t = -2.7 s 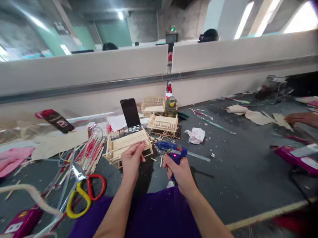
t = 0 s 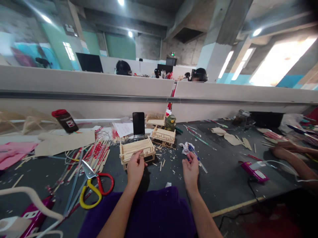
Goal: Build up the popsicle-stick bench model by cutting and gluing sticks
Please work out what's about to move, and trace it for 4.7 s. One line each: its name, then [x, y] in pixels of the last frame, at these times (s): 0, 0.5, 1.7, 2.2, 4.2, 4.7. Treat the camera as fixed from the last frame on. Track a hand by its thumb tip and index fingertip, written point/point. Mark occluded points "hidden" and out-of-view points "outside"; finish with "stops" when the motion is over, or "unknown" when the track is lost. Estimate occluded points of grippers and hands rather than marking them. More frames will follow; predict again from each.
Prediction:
left hand: [143, 156]/[143, 151] [128, 166]/[127, 159] [127, 163]/[118, 155] [128, 163]/[120, 155] [158, 194]/[159, 182] [119, 164]/[104, 155]
right hand: [182, 159]/[186, 153] [161, 149]/[160, 150] [157, 156]/[157, 154] [148, 162]/[144, 159] [143, 164]/[132, 160] [162, 153]/[156, 158]

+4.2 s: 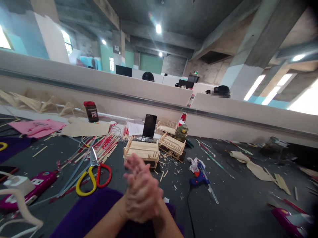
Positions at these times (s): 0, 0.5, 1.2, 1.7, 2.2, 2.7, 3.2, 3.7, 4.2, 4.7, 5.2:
short wooden stick piece: [156, 172] [156, 172] [156, 172] [156, 172] [154, 169] [146, 169] [146, 167] [147, 167] [166, 166] hidden hidden
left hand: [151, 202]/[155, 187] [121, 156]/[111, 143] [123, 155]/[126, 152] [128, 156]/[126, 150] unknown
right hand: [143, 162]/[134, 155] [166, 158]/[159, 162] [160, 163]/[165, 156] [162, 166]/[162, 168] [157, 171]/[156, 175] [146, 172]/[147, 173] [147, 169]/[146, 168] [146, 169]/[147, 169] [170, 167]/[167, 169] [168, 169]/[168, 170] [162, 177]/[164, 178]

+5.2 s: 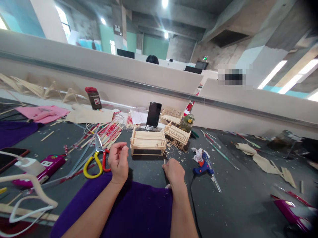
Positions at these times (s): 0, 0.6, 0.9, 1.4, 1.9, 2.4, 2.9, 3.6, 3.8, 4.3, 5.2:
short wooden stick piece: [164, 163] [152, 159] [153, 156] [151, 153] [151, 154] [151, 156] [151, 154] [150, 152] [149, 152] [149, 151] [155, 149]
left hand: [125, 147]/[125, 144] [148, 158]/[151, 156] [149, 158]/[151, 159] [148, 155]/[149, 157] [150, 156]/[149, 158] [151, 158]/[149, 162] [150, 157]/[151, 159] [151, 154]/[150, 153] [149, 153]/[148, 153] [147, 151]/[147, 151] [152, 148]/[151, 148]
right hand: [165, 165]/[167, 166] [153, 161]/[152, 162] [155, 155]/[155, 155] [153, 154]/[154, 156] [153, 153]/[155, 157] [152, 152]/[154, 156] [151, 153]/[152, 157] [153, 152]/[154, 156] [151, 152]/[153, 155] [152, 151]/[153, 154] [161, 148]/[161, 151]

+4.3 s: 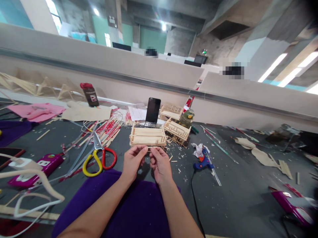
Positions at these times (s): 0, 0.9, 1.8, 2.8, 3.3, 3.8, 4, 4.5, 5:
short wooden stick piece: [149, 147] [155, 146] [159, 144] stops
left hand: [148, 148]/[147, 148] [152, 145]/[151, 144] [153, 140]/[153, 140] stops
right hand: [152, 148]/[153, 151] [161, 145]/[161, 147] [169, 144]/[169, 146] [167, 144]/[167, 147] stops

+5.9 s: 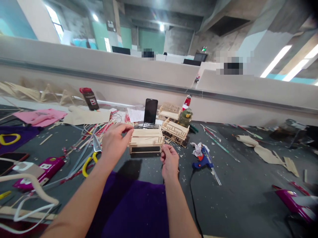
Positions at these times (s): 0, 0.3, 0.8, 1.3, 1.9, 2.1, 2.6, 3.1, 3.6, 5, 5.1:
short wooden stick piece: [134, 128] [145, 131] [150, 132] [147, 122] [158, 149] [156, 149] [154, 148] [154, 147] [153, 146] [151, 152] [151, 152]
left hand: [133, 131]/[134, 130] [145, 133]/[144, 134] [148, 139]/[148, 137] [144, 126]/[144, 128] [155, 150]/[158, 152] [153, 150]/[155, 150] [150, 148]/[150, 147] [151, 149]/[150, 147] [148, 143]/[149, 143] [147, 141]/[146, 141] [147, 141]/[146, 142]
right hand: [163, 146]/[164, 148] [165, 145]/[165, 147] [165, 145]/[164, 147] [164, 145]/[164, 147] [163, 143]/[161, 147] [159, 145]/[159, 149] [158, 146]/[158, 150] [160, 145]/[159, 151] [162, 144]/[159, 149] stops

